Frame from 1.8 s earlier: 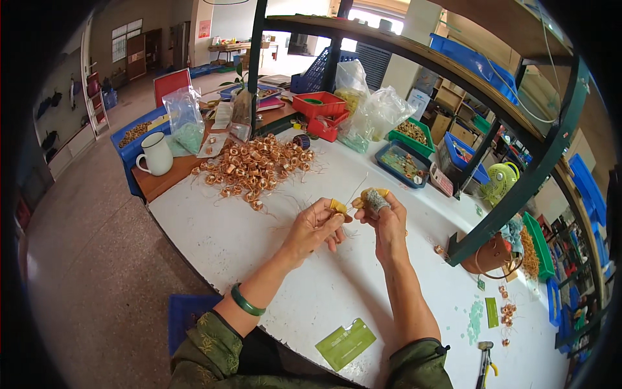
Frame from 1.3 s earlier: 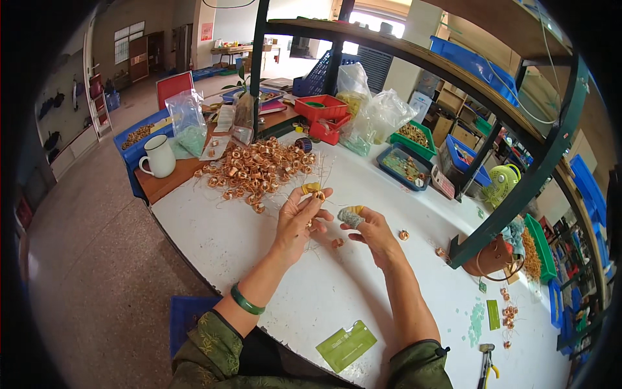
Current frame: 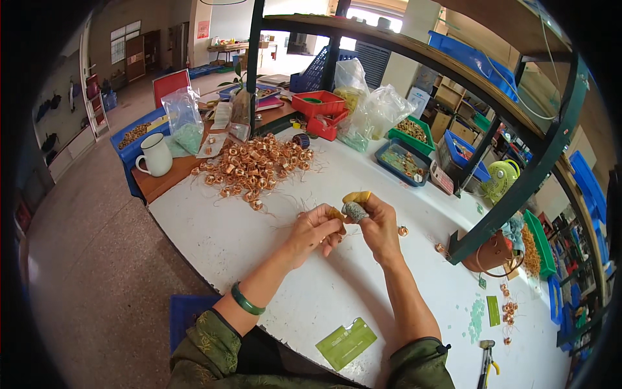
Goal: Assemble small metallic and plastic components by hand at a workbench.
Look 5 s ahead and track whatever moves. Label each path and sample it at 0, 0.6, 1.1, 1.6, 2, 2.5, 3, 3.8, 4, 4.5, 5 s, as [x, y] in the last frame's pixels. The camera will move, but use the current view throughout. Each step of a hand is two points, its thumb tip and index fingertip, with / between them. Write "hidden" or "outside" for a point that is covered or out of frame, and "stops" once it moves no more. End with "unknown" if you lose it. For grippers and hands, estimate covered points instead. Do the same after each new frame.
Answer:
bunch of copper wire coils: [338, 221] [314, 222] [311, 229] [320, 225] [323, 224] [325, 225] [319, 222] [337, 212] [339, 211] [338, 215] [318, 223]
copper wire coil: hidden [334, 239] [360, 207] [334, 206] [336, 208] [335, 212] [331, 207] [340, 210] [344, 208] [342, 212] [352, 207]
left hand: [335, 218]/[337, 215] [325, 205]/[325, 199] [322, 208]/[325, 207] [335, 213]/[338, 210] [338, 217]/[340, 211] [336, 214]/[337, 212] [329, 207]/[331, 203] [340, 217]/[341, 212] [338, 215]/[340, 211] [338, 216]/[341, 212] [333, 217]/[334, 204]
right hand: [359, 216]/[347, 196] [358, 232]/[343, 221] [371, 227]/[360, 214] [353, 217]/[347, 204] [350, 212]/[347, 199] [358, 214]/[351, 197] [356, 212]/[352, 195] [360, 207]/[357, 193] [362, 211]/[355, 193] [362, 211]/[350, 194] [379, 205]/[370, 187]

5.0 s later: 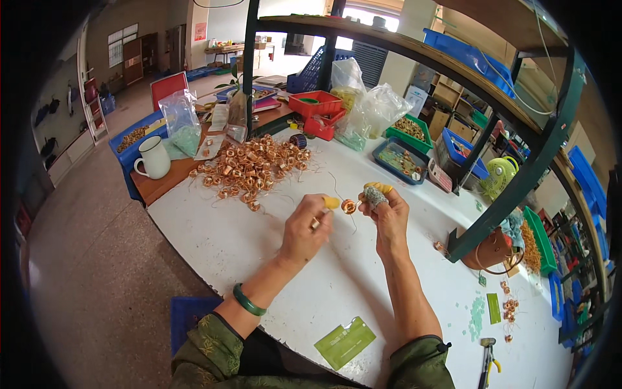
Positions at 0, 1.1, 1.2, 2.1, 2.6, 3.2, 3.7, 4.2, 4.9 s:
bunch of copper wire coils: [316, 223] [323, 223] [322, 223] [331, 223] [328, 222] [311, 206] [320, 214] [326, 217] [324, 222]
copper wire coil: [349, 206] [333, 209] [333, 208] hidden hidden hidden hidden hidden hidden
left hand: [330, 216]/[332, 204] [332, 214]/[336, 206] [332, 213]/[336, 206] [340, 221]/[342, 220] [339, 223]/[341, 218] [316, 198]/[317, 189] [332, 214]/[333, 204] [334, 217]/[334, 213] [330, 214]/[329, 211]
right hand: [376, 204]/[367, 186] [353, 214]/[345, 193] [354, 213]/[347, 192] [361, 210]/[354, 196] [369, 208]/[363, 191] [367, 209]/[359, 190] [354, 212]/[345, 196] [361, 208]/[351, 195] [353, 214]/[346, 199]

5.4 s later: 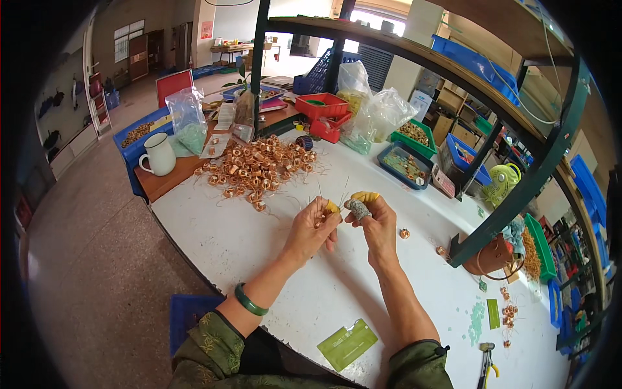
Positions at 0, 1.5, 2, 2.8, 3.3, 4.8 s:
bunch of copper wire coils: [324, 218] [302, 221] [306, 217] [310, 219] [305, 218] [327, 228]
left hand: [339, 219]/[337, 217] [308, 191]/[306, 189] [309, 194]/[310, 193] [315, 193]/[317, 192] [309, 191]/[314, 194] [341, 217]/[343, 211]
right hand: [360, 219]/[353, 200] [328, 234]/[321, 217] [362, 243]/[349, 235] [339, 258]/[328, 254] [331, 262]/[320, 255] [358, 217]/[349, 199]

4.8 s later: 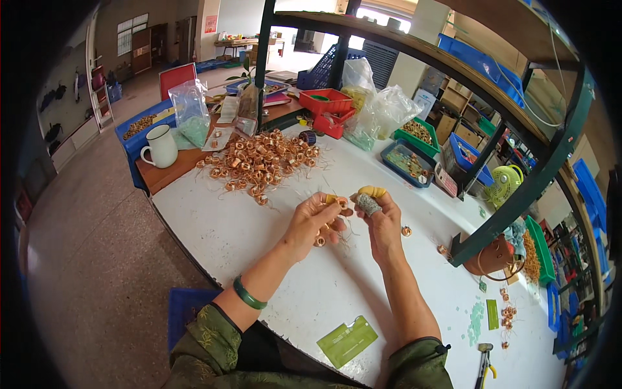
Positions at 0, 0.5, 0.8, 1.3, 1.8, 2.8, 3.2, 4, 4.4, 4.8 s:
right hand: [360, 213]/[351, 195] [368, 209]/[359, 196] [369, 208]/[361, 198] [373, 206]/[365, 195] [368, 212]/[358, 198] [374, 211]/[365, 193] [374, 210]/[367, 188] [379, 210]/[375, 187] [380, 213]/[375, 187] [372, 211]/[368, 186]

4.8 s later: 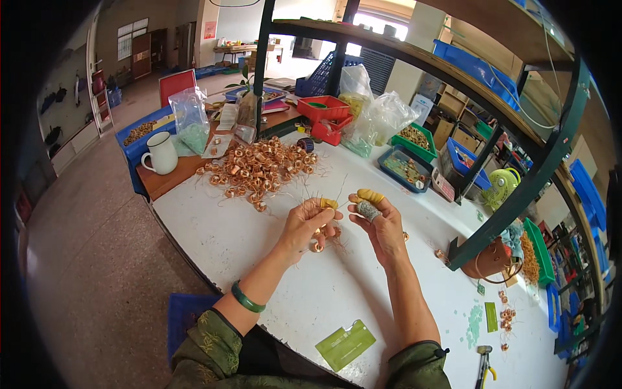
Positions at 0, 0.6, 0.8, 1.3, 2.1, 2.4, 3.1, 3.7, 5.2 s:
bunch of copper wire coils: [321, 234] [323, 233] [322, 232] [326, 228] [325, 232] [328, 233] [337, 227] [328, 231] [321, 234]
left hand: [331, 213]/[333, 211] [338, 216]/[340, 214] [336, 216]/[339, 213] [337, 216]/[339, 210] [334, 214]/[339, 205] [341, 223]/[346, 216] [345, 233]/[346, 226] [339, 220]/[342, 215] [323, 214]/[324, 205]
right hand: [369, 216]/[364, 192] [371, 218]/[368, 197] [366, 218]/[363, 194] [362, 219]/[355, 197] [367, 212]/[361, 203] [365, 213]/[359, 198] [358, 225]/[346, 209] [360, 220]/[354, 201] [345, 211]/[342, 198]

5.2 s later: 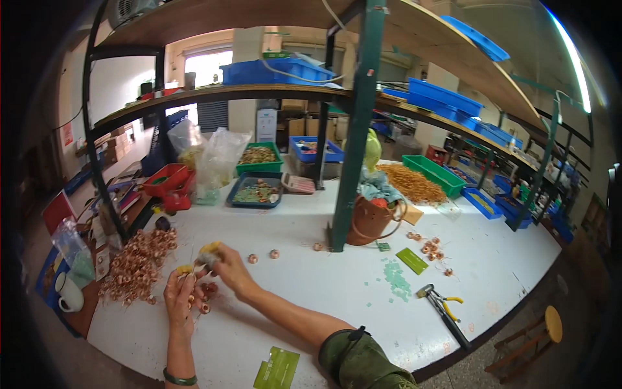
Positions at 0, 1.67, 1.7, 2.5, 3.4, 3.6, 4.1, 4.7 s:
bunch of copper wire coils: [201, 295] [206, 292] [206, 292] [204, 294] [203, 286] [207, 285] [211, 281] [199, 293]
left hand: [192, 278]/[190, 270] [205, 277]/[205, 270] [205, 277]/[205, 270] [206, 278]/[207, 273] [204, 277]/[197, 264] [208, 279]/[202, 265] [214, 283]/[212, 270] [188, 273]/[185, 263]
right hand: [209, 265]/[200, 256] [224, 264]/[208, 253] [224, 266]/[207, 255] [227, 261]/[210, 248] [222, 258]/[208, 246] [219, 264]/[203, 252] [228, 262]/[212, 251] [231, 256]/[218, 244]

